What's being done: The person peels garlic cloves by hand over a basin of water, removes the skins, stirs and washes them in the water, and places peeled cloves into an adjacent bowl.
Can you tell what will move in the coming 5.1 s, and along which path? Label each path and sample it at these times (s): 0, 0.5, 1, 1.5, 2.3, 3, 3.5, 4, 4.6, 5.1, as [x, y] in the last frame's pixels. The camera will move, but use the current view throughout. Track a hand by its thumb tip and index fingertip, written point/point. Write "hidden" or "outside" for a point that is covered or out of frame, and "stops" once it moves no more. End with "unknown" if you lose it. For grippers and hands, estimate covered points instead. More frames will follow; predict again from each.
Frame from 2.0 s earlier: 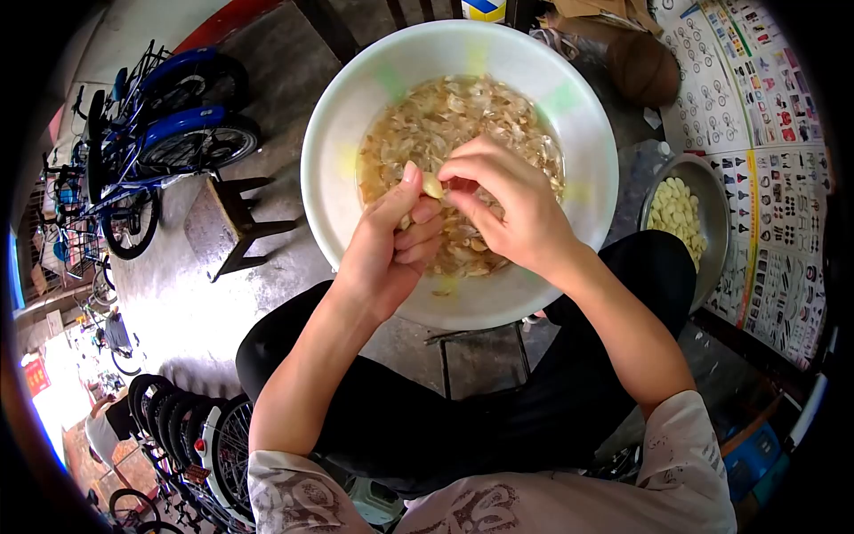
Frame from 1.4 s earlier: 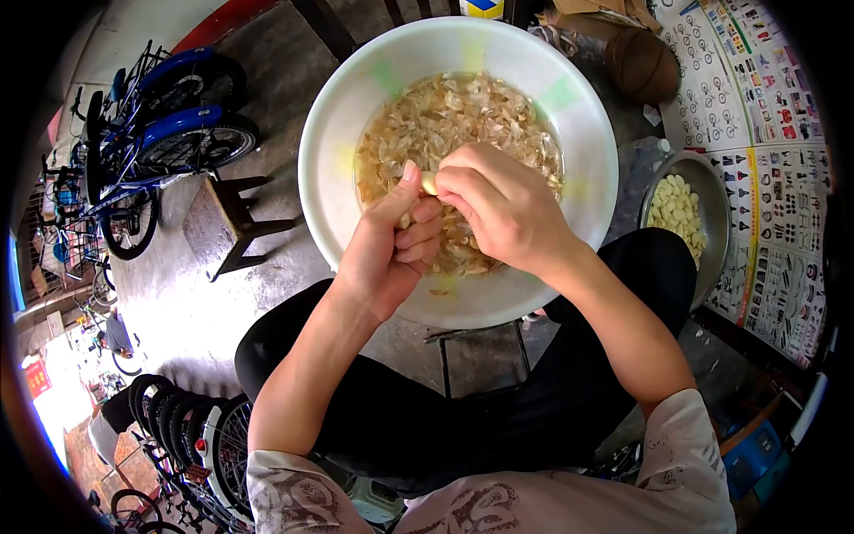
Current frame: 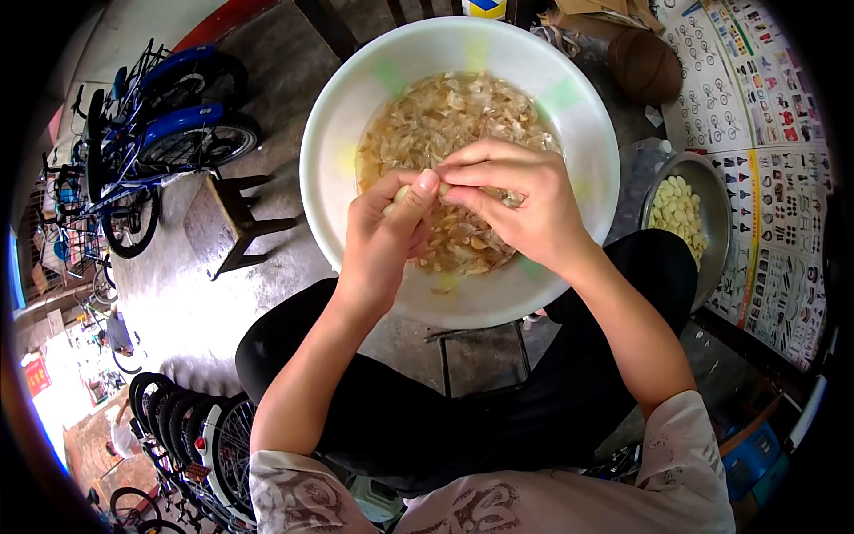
handful of peeled garlic cloves: [420, 195] [429, 197] [430, 200] [427, 196] [409, 205] [335, 145] [380, 126] [375, 93] [429, 122] [462, 143]
left hand: [430, 173]/[444, 192] [430, 174]/[447, 196] [436, 178]/[450, 201] [464, 197]/[454, 193] [440, 208]/[432, 204] [333, 120]/[362, 134] [407, 120]/[395, 117] [390, 91]/[377, 79] [462, 130]/[462, 106] [372, 67]/[392, 46]
right hand: [450, 192]/[439, 172] [467, 189]/[450, 181] [466, 196]/[455, 183] [465, 182]/[464, 174] [474, 142]/[468, 136] [468, 127]/[466, 124] [510, 138]/[510, 138] [491, 100]/[489, 106] [470, 98]/[432, 86] [472, 103]/[438, 104]

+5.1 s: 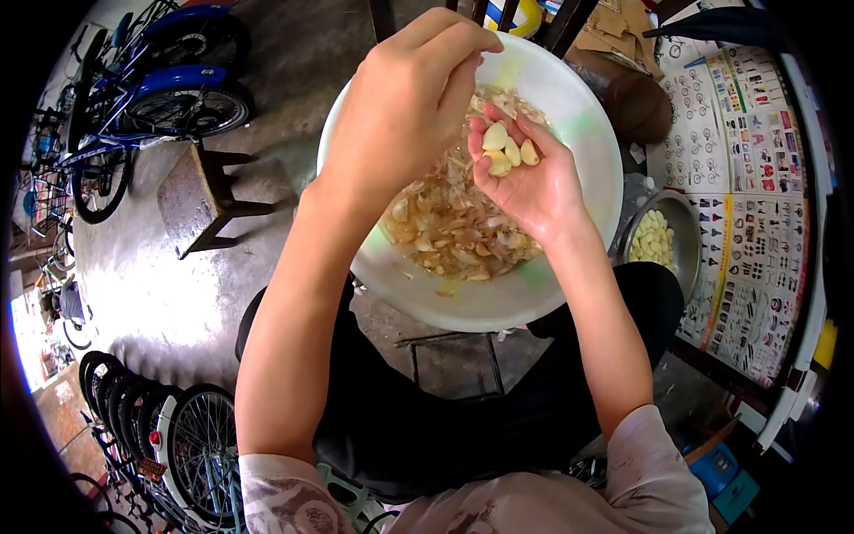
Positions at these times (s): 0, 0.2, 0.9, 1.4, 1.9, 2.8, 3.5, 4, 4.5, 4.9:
handful of peeled garlic cloves: [506, 151] [507, 157] [555, 166] [541, 182] [527, 179] [529, 203] [532, 190] [529, 177] [525, 195] [595, 190]
left hand: [476, 58]/[503, 47] [473, 62]/[493, 53] [507, 146]/[522, 137] [490, 179]/[514, 161] [477, 182]/[505, 158] [479, 216]/[492, 203] [485, 196]/[507, 172] [483, 181]/[506, 160] [434, 123]/[455, 108] [385, 98]/[400, 89]
right hand: [522, 116]/[490, 110] [524, 124]/[488, 120] [526, 158]/[519, 127] [517, 188]/[513, 152] [513, 173]/[492, 181] [510, 202]/[492, 215] [514, 184]/[501, 205] [509, 176]/[492, 181] [508, 197]/[492, 213] [589, 178]/[564, 179]

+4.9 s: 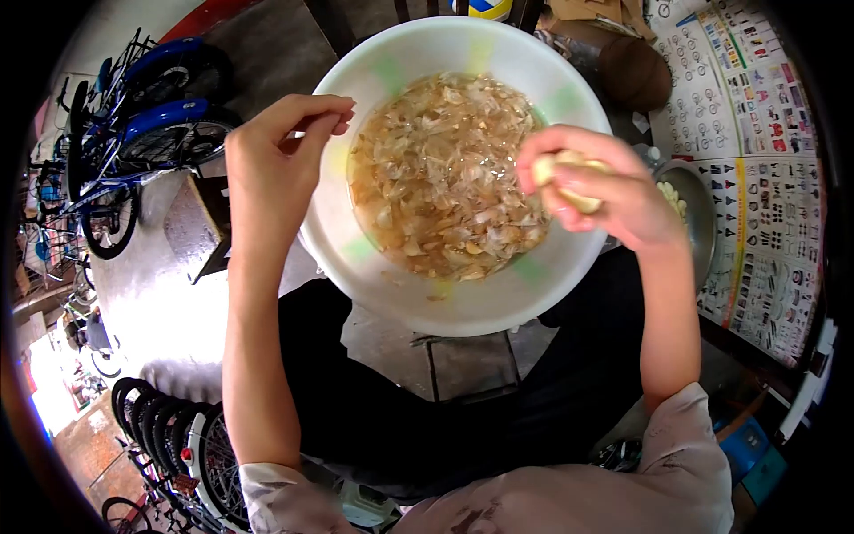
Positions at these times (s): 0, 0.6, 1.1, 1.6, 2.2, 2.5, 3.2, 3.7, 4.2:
left hand: [327, 117]/[342, 105] [371, 129]/[377, 118] [401, 150]/[398, 139] [406, 220]/[406, 171] [397, 224]/[404, 195] [404, 222]/[406, 207] [404, 165]/[415, 128] [452, 174]/[437, 110] [442, 174]/[444, 124]
right hand: [556, 168]/[529, 172] [670, 225]/[668, 220] [692, 195]/[694, 177] [500, 164]/[501, 129] [472, 194]/[470, 164] [450, 215]/[444, 198] [439, 226]/[432, 211] [467, 142]/[454, 86] [471, 180]/[451, 132]

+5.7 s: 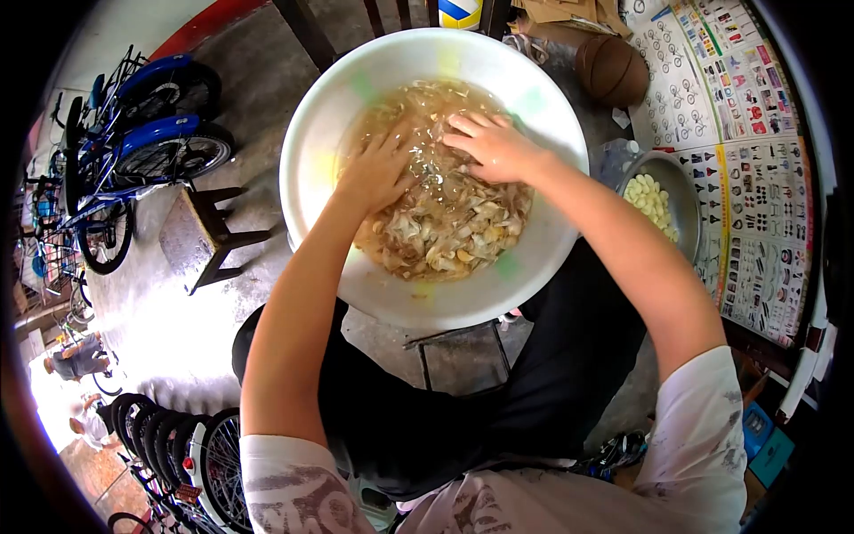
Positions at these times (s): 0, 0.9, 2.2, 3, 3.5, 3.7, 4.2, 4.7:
clump of wet garlic skins and cloves: hidden [423, 236] [425, 240] [391, 171] [393, 179] [395, 175] hidden hidden
small garlic clove: hidden hidden hidden hidden [395, 176] [401, 169] [421, 137] hidden
left hand: [412, 179]/[419, 136] [399, 237]/[418, 211] [409, 266]/[422, 233] [401, 182]/[401, 166] [387, 148]/[408, 166] [386, 151]/[410, 158] [392, 158]/[392, 169] [389, 162]/[380, 144]
right hand: [470, 170]/[442, 138] [451, 252]/[426, 226] [448, 231]/[431, 228] [445, 184]/[430, 179] [404, 183]/[407, 139] [406, 170]/[418, 128] [419, 141]/[419, 132] [462, 152]/[458, 153]

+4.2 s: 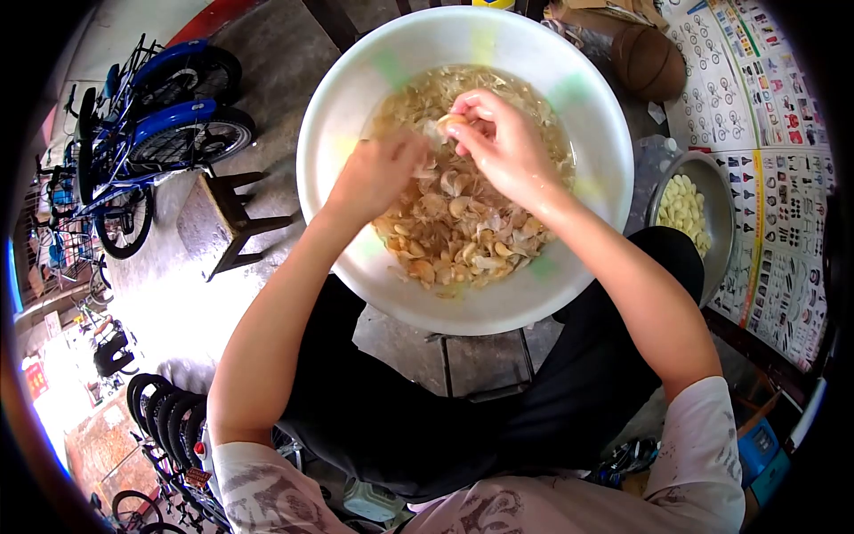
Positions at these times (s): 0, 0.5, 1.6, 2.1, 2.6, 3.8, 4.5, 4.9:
small garlic clove: [452, 124] hidden [446, 107] [412, 89] [449, 102] [466, 92] [461, 95] [457, 92]
left hand: [420, 147]/[419, 158] [417, 150]/[407, 130] [445, 118]/[448, 108] [404, 84]/[418, 79] [437, 106]/[441, 102] [444, 95]/[452, 83] [452, 97]/[452, 83] [443, 82]/[445, 82]
right hand: [451, 128]/[450, 118] [497, 142]/[492, 143] [466, 103]/[465, 96] [464, 118]/[464, 115] [453, 105]/[450, 88] [475, 100]/[478, 84] [467, 100]/[467, 74] [474, 98]/[465, 76]

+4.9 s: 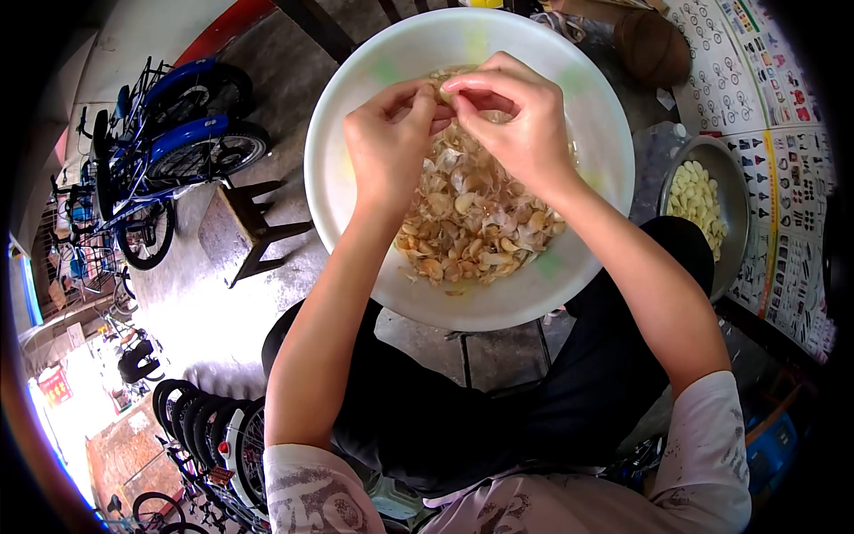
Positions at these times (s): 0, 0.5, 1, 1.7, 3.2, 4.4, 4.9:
small garlic clove: [444, 96] [455, 80] [451, 89] [454, 107] [450, 107] hidden hidden
left hand: [429, 87]/[434, 86] [413, 85]/[423, 83] [437, 110]/[439, 94] [406, 98]/[406, 89] [399, 102]/[388, 87] [382, 128]/[386, 102] [383, 111]/[388, 87]
right hand: [460, 100]/[448, 80] [469, 82]/[469, 54] [460, 87]/[455, 79] [459, 100]/[444, 74] [461, 107]/[444, 99] [438, 209]/[431, 207] [434, 245]/[431, 241]

